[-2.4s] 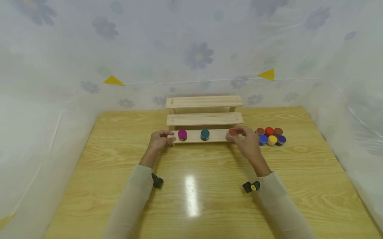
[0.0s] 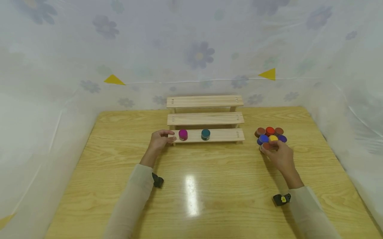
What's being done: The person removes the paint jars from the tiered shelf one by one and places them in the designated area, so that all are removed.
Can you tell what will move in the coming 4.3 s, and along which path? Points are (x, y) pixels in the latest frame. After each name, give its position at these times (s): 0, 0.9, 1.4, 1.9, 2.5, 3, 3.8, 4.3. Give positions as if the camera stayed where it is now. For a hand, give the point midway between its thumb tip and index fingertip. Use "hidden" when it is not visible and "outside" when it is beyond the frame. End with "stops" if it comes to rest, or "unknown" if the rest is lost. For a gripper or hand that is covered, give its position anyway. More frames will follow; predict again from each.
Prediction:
teal paint jar: (206, 134) (206, 134) (206, 134) (206, 134) (206, 134) (206, 135) (221, 134) (237, 135)
right hand: (269, 146) (253, 133) (232, 131) (215, 129) (207, 133) (207, 133) (223, 132) (240, 133)

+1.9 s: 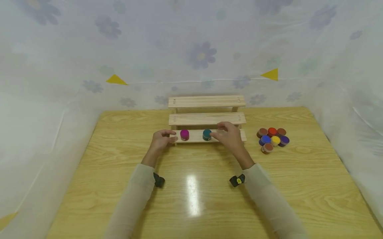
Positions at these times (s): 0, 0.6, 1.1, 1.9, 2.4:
teal paint jar: (207, 135) (207, 135) (207, 135) (222, 134) (239, 135)
right hand: (216, 129) (209, 133) (208, 133) (225, 132) (242, 134)

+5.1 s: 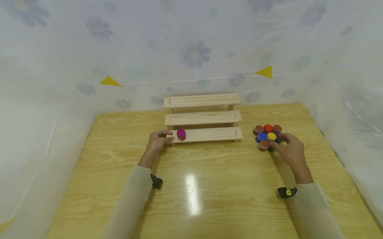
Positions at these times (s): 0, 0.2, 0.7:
right hand: (278, 139) (274, 134) (245, 127)

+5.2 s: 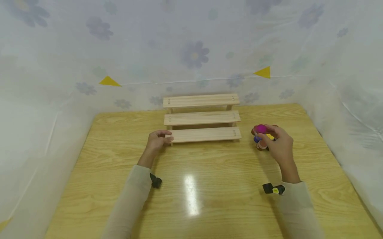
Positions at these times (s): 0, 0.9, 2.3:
magenta paint jar: (261, 130) (286, 139) (282, 145)
right hand: (265, 131) (290, 140) (286, 146)

